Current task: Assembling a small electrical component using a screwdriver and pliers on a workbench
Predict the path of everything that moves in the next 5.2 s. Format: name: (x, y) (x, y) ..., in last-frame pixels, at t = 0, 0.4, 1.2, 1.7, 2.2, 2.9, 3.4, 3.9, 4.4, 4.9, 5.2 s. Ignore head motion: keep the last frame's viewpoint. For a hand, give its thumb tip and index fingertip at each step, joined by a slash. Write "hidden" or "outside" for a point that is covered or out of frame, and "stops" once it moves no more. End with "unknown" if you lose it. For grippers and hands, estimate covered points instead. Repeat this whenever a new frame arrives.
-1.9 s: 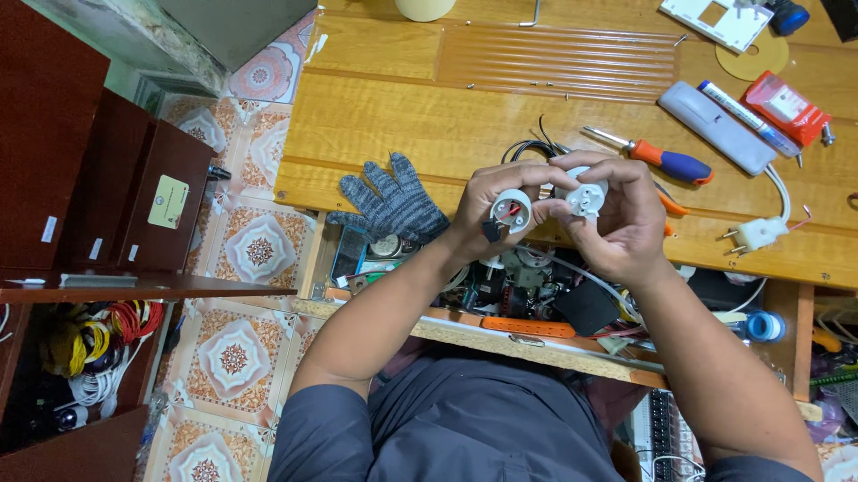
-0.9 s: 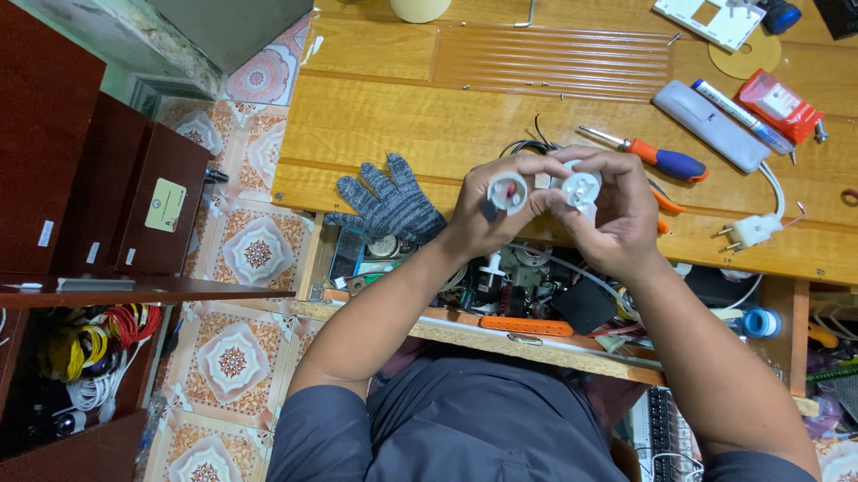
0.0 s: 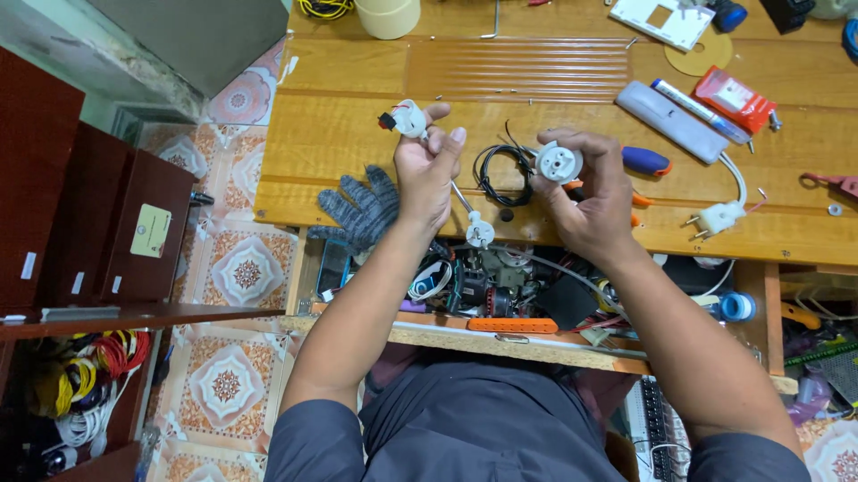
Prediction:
white socket cap with switch, metal neck and plug: (409, 122) (418, 124) (450, 155) (465, 170) (475, 173) (484, 142) (450, 132) (398, 120) (409, 121) (415, 121) (418, 121)
white light bulb socket: (558, 163) (554, 173) (552, 179) (553, 180) (551, 180) (558, 174) (600, 147) (654, 105) (616, 143) (603, 155) (596, 161)
left hand: (464, 131)/(446, 109) (473, 135)/(461, 113) (492, 152)/(491, 133) (499, 157)/(503, 139) (503, 162)/(508, 143) (500, 171)/(488, 117) (443, 139)/(466, 121) (373, 114)/(419, 112) (385, 112)/(427, 110) (393, 110)/(434, 110) (395, 110)/(436, 110)
right hand: (535, 176)/(567, 143) (531, 187)/(565, 158) (529, 187)/(563, 162) (528, 189)/(563, 164) (529, 187)/(562, 164) (532, 185)/(569, 157) (568, 156)/(611, 128) (639, 111)/(665, 83) (596, 142)/(621, 107) (586, 151)/(609, 126) (581, 154)/(622, 127)

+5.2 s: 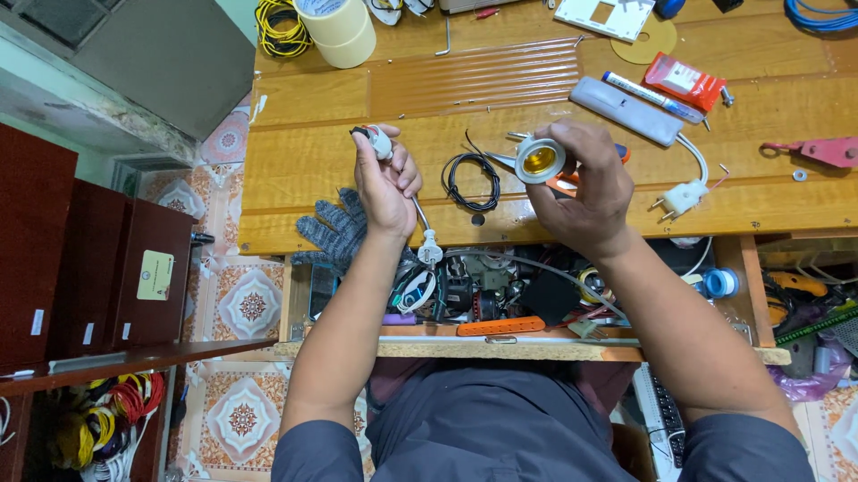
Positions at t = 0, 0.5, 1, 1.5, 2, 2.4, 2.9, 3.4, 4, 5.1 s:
white socket cap with switch, metal neck and plug: (378, 142) (382, 143) (392, 143) (433, 177) (445, 181) (446, 182) (447, 183) (447, 182) (449, 182) (468, 162)
white light bulb socket: (539, 159) (532, 168) (530, 171) (526, 172) (538, 162) (546, 158) (545, 159) (541, 158) (547, 160) (529, 147)
left hand: (354, 135)/(395, 130) (357, 135)/(398, 131) (376, 143)/(410, 131) (438, 200)/(451, 147) (454, 211)/(464, 158) (455, 210)/(465, 157) (457, 210)/(467, 157) (461, 206)/(467, 153) (460, 207)/(470, 156) (463, 176)/(469, 134)
right hand: (527, 154)/(555, 125) (521, 157)/(556, 141) (516, 161)/(549, 148) (513, 163)/(547, 150) (530, 185)/(553, 124) (545, 186)/(535, 129) (547, 188)/(529, 133) (558, 179)/(524, 133) (575, 174)/(527, 138) (525, 163)/(533, 116)

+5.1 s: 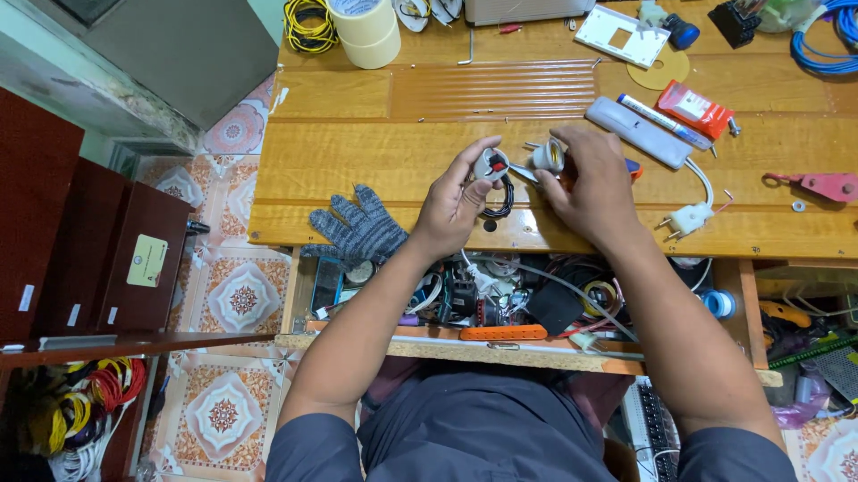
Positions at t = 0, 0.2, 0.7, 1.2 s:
left hand: (485, 179)/(493, 139) (498, 180)/(505, 138) (504, 189)/(514, 149) (503, 189)/(515, 152)
right hand: (541, 173)/(553, 128) (521, 174)/(533, 138) (517, 180)/(518, 161) (516, 178)/(517, 163)

